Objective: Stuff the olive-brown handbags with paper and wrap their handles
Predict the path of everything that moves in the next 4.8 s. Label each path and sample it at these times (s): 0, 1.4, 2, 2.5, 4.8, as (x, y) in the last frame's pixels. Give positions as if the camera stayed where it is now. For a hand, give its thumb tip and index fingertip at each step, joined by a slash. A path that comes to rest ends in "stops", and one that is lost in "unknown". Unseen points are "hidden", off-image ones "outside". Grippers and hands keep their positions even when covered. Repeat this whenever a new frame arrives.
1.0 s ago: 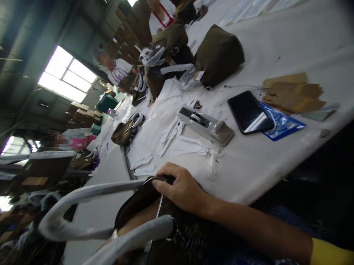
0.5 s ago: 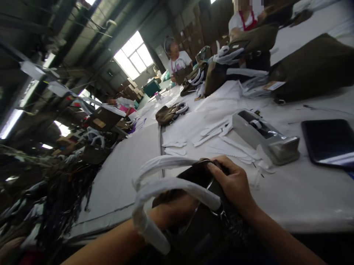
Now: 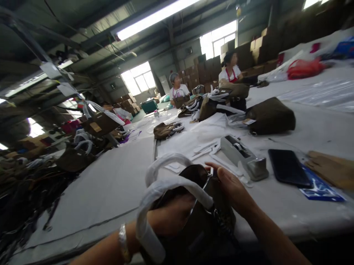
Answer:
olive-brown handbag with white-wrapped handles: (191, 219) (214, 207) (186, 207) (181, 217) hidden
left hand: (201, 216)/(211, 213) (191, 188)/(204, 192) (132, 210)/(140, 209) (159, 218)/(152, 217) unknown
right hand: (217, 168)/(207, 166) (222, 168)/(221, 166) (228, 157)/(227, 156) (217, 197)/(209, 192) unknown

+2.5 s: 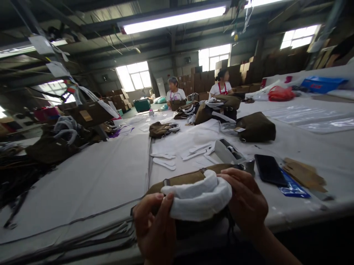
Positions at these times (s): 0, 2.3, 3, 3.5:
olive-brown handbag with white-wrapped handles: (192, 200) hidden (183, 177) (172, 176)

